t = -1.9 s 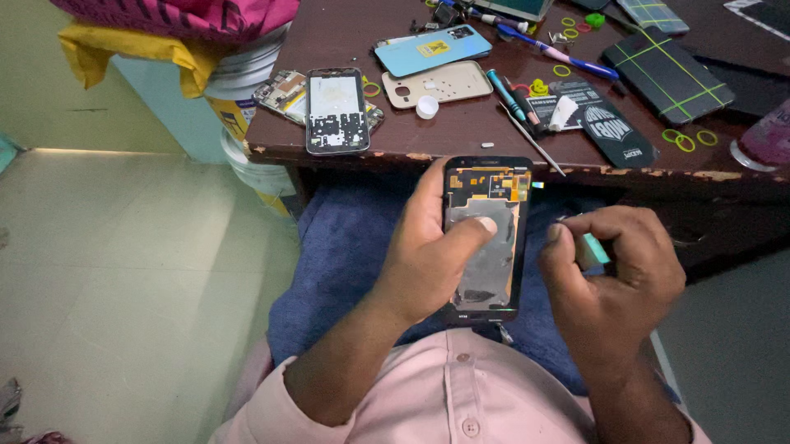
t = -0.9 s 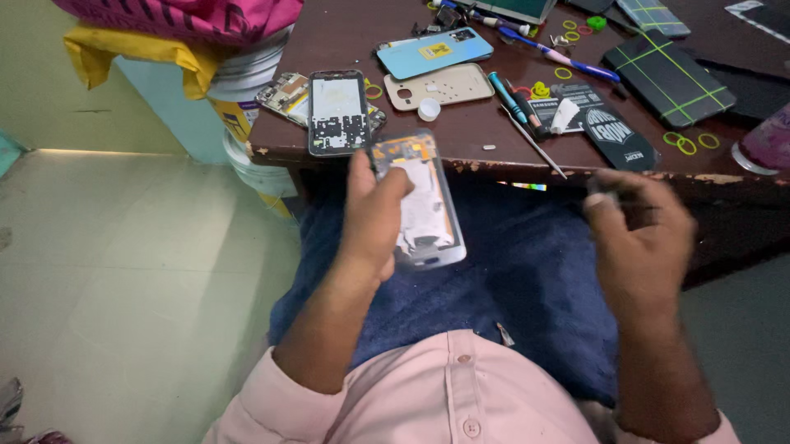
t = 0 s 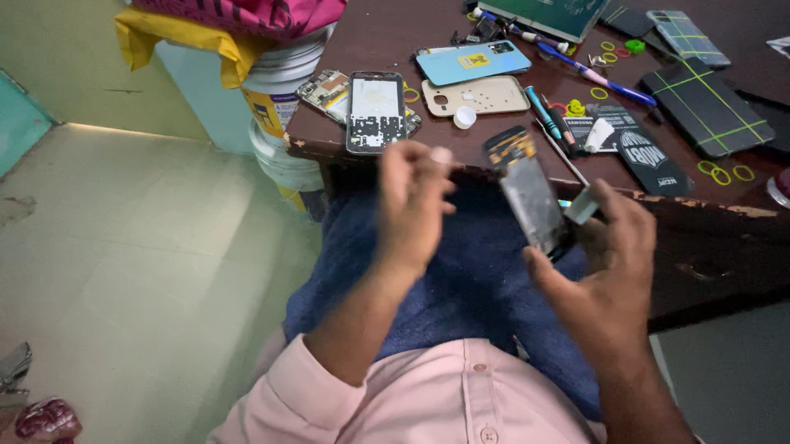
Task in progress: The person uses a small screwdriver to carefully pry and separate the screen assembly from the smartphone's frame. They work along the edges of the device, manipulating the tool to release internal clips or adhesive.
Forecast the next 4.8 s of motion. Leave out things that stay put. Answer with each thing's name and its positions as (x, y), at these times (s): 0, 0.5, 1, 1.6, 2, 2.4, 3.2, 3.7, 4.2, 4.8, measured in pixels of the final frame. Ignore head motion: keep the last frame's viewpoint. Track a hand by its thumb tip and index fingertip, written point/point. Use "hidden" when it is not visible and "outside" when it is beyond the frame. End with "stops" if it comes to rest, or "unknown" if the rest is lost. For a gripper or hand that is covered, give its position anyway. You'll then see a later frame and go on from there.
black phone screen assembly with orange circuitry: (530, 194) (552, 188) (552, 178) (410, 115) (416, 112) (404, 110) stops
smartphone frame with white and black interior: (375, 112) (378, 116) (319, 59) (295, 85) (320, 97) (322, 115) (370, 134) (380, 140) (394, 147) (430, 183)
small silver razor blade: (583, 206) (605, 206) (607, 200) (494, 147) (441, 121) (613, 151) hidden hidden (598, 158) (598, 158)
black and copper screwdriver: (559, 122) (559, 122) (559, 122) (559, 122) (559, 122) (559, 122) (553, 114) (555, 106) (754, 68) (667, 182)
left hand: (439, 158)/(428, 152) (357, 141)/(326, 131) (327, 112)/(314, 94) (332, 127)/(286, 80) (345, 133)/(315, 87) (347, 142)/(334, 86) (309, 114)/(387, 97) (325, 118)/(400, 102) (380, 137)/(423, 110) (479, 222)/(450, 129)
right hand: (528, 255)/(595, 182) (544, 244)/(617, 182) (546, 232)/(618, 172) (404, 142)/(437, 78) (413, 144)/(437, 91) (609, 143)/(622, 125) (561, 141)/(579, 144) (566, 123)/(590, 120) (768, 57)/(733, 73) (706, 178)/(656, 165)

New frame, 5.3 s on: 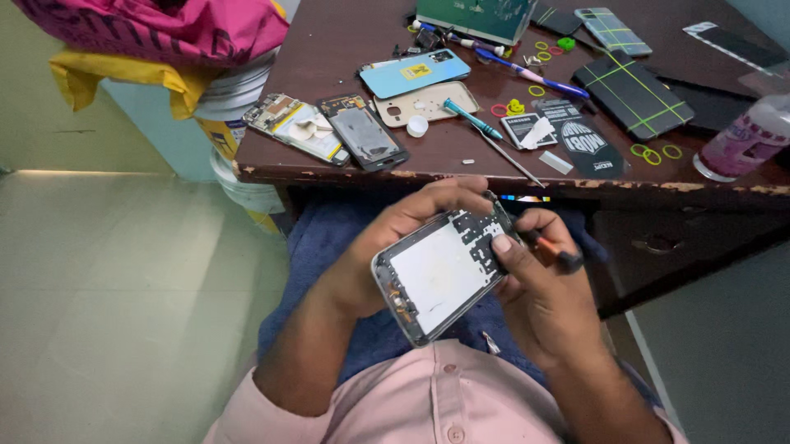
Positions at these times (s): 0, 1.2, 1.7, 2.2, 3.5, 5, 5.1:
smartphone frame with white and black interior: (447, 268) (431, 289) (429, 284) (427, 279) (425, 281) (418, 278) (417, 278)
black and copper screwdriver: (546, 247) (561, 278) (566, 291) (559, 289) (565, 294) (550, 293) (548, 293)
left hand: (447, 243)/(471, 189) (429, 204)/(492, 201) (424, 194)/(476, 215) (426, 203)/(467, 212) (425, 197)/(473, 213) (426, 195)/(468, 211) (423, 195)/(464, 209)
right hand: (506, 242)/(521, 227) (543, 263)/(574, 249) (541, 266)/(579, 261) (540, 271)/(571, 264) (544, 276)/(580, 266) (519, 266)/(560, 265) (516, 267)/(558, 265)

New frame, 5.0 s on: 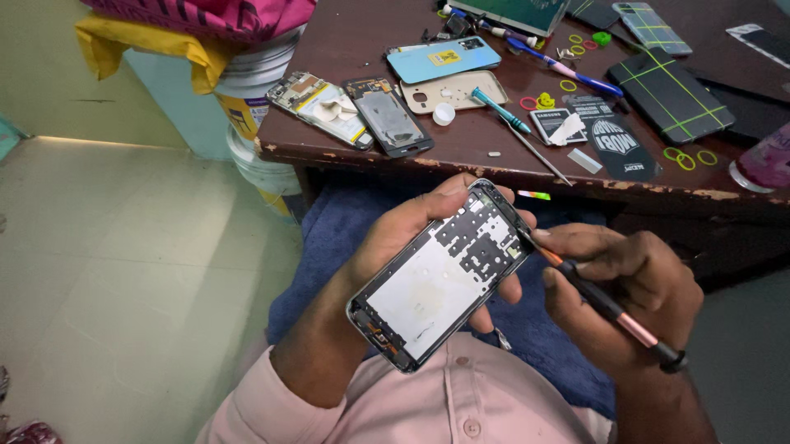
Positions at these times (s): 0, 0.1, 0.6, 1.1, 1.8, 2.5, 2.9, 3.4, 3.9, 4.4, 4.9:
smartphone frame with white and black interior: (441, 274) (440, 274) (444, 275) (445, 275) (445, 280) (442, 276) (442, 278) (443, 276) (470, 285) (472, 320) (466, 291)
black and copper screwdriver: (601, 300) (599, 300) (618, 301) (612, 306) (624, 313) (608, 310) (619, 317) (602, 309) (570, 291) (557, 287) (558, 284)
left hand: (454, 187)/(497, 206) (451, 187)/(493, 204) (455, 187)/(500, 208) (457, 193)/(497, 208) (458, 197)/(502, 209) (455, 190)/(500, 214) (458, 191)/(500, 216) (458, 194)/(507, 225) (506, 224)/(522, 222) (527, 250)/(529, 235) (511, 239)/(522, 236)
right hand: (548, 267)/(593, 268) (545, 268)/(591, 268) (567, 268)/(611, 265) (556, 275)/(605, 273) (566, 283)/(617, 278) (559, 273)/(607, 268) (558, 283)/(612, 279) (556, 267)/(599, 264) (526, 245)/(538, 233) (515, 243)/(541, 247) (529, 253)/(528, 258)

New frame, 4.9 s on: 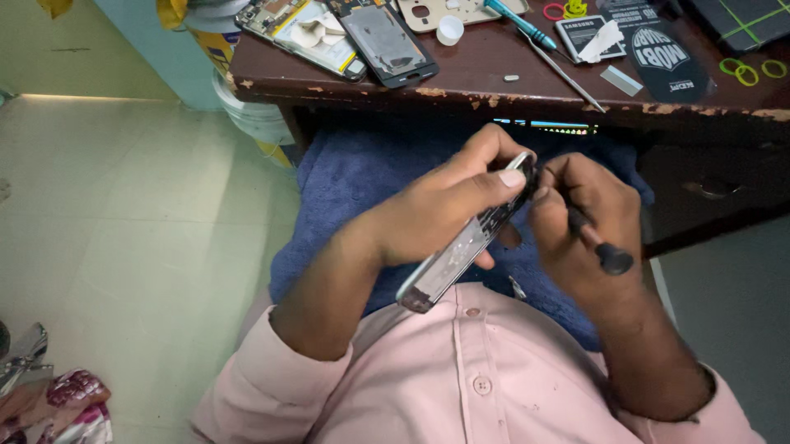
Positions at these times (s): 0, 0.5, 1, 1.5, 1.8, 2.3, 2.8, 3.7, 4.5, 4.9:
smartphone frame with white and black interior: (469, 237) (431, 315) (427, 316) (426, 316) (423, 315) (418, 316) (412, 318) stops
black and copper screwdriver: (578, 222) (602, 295) (601, 308) (620, 313) (629, 329) (609, 337) (539, 347) stops
left hand: (519, 173)/(535, 169) (458, 248)/(499, 255) (452, 248)/(497, 263) (451, 249)/(494, 260) (445, 246)/(493, 257) (435, 250)/(483, 261) (426, 252)/(479, 268) (432, 259)/(479, 258) (431, 251)/(474, 253) (431, 254)/(478, 258)
right hand: (544, 189)/(543, 195) (552, 274)/(534, 289) (547, 275)/(533, 287) (563, 276)/(551, 283) (573, 293)/(557, 293) (571, 285)/(565, 269) (500, 319)/(520, 305) (485, 315)/(518, 309) stops

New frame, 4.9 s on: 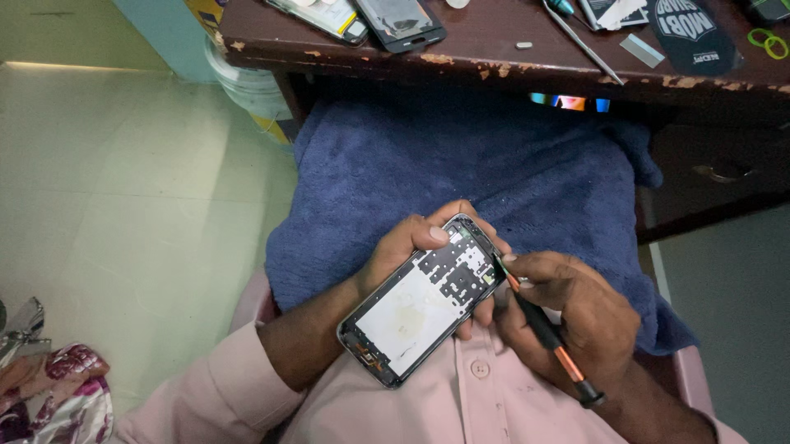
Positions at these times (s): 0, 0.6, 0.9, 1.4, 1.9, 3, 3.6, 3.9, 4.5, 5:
smartphone frame with white and black interior: (422, 300) (422, 303) (420, 300) (422, 300) (422, 300) (421, 302) (424, 303) (443, 314) (451, 315) (444, 309)
black and copper screwdriver: (544, 329) (537, 327) (538, 324) (548, 329) (548, 330) (550, 320) (550, 312) (560, 314) (544, 306) (554, 318)
left hand: (441, 230)/(488, 236) (440, 233)/(489, 241) (438, 230)/(484, 231) (440, 230)/(492, 248) (441, 231)/(494, 247) (442, 231)/(489, 237) (461, 233)/(500, 244) (491, 247)/(513, 259) (497, 236)/(501, 262) (490, 244)/(500, 264)
right hand: (497, 293)/(532, 289) (491, 287)/(515, 287) (491, 288)/(518, 283) (497, 294)/(534, 288) (496, 292)/(528, 292) (500, 287)/(527, 282) (510, 275)/(516, 255) (511, 276)/(521, 269) (501, 270)/(522, 272) (515, 278)/(532, 286)

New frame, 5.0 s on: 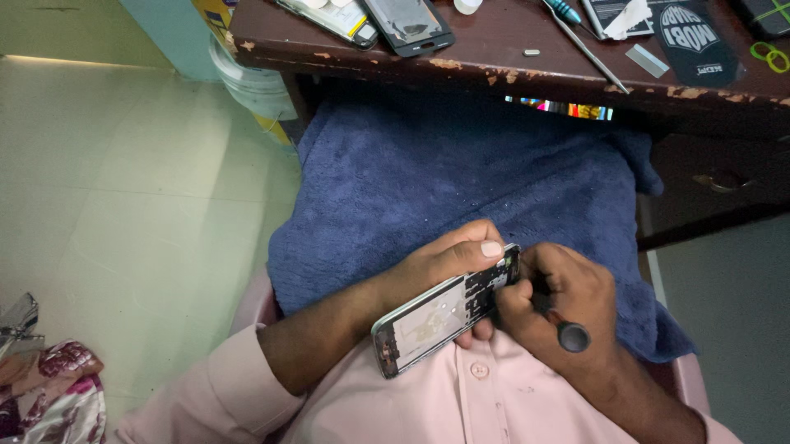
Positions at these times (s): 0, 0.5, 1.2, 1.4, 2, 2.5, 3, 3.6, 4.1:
smartphone frame with white and black interior: (447, 310) (427, 287) (436, 295) (438, 304) (439, 297) (438, 293) (451, 318) (445, 311) (439, 303)
black and copper screwdriver: (555, 321) (629, 327) (570, 288) (569, 292) (572, 292) (608, 275) (542, 310) (557, 296) (604, 311)
left hand: (494, 246)/(503, 266) (462, 216)/(502, 252) (476, 221)/(501, 278) (480, 225)/(498, 267) (479, 225)/(508, 285) (469, 225)/(510, 265) (498, 242)/(510, 266) (488, 238)/(514, 290) (482, 231)/(510, 268)
right hand: (518, 280)/(534, 289) (568, 287)/(564, 298) (513, 257)/(513, 238) (512, 255)/(522, 255) (530, 259)/(537, 265) (557, 229)/(555, 221) (510, 263)/(526, 258) (527, 255)/(532, 255) (557, 250)/(552, 267)

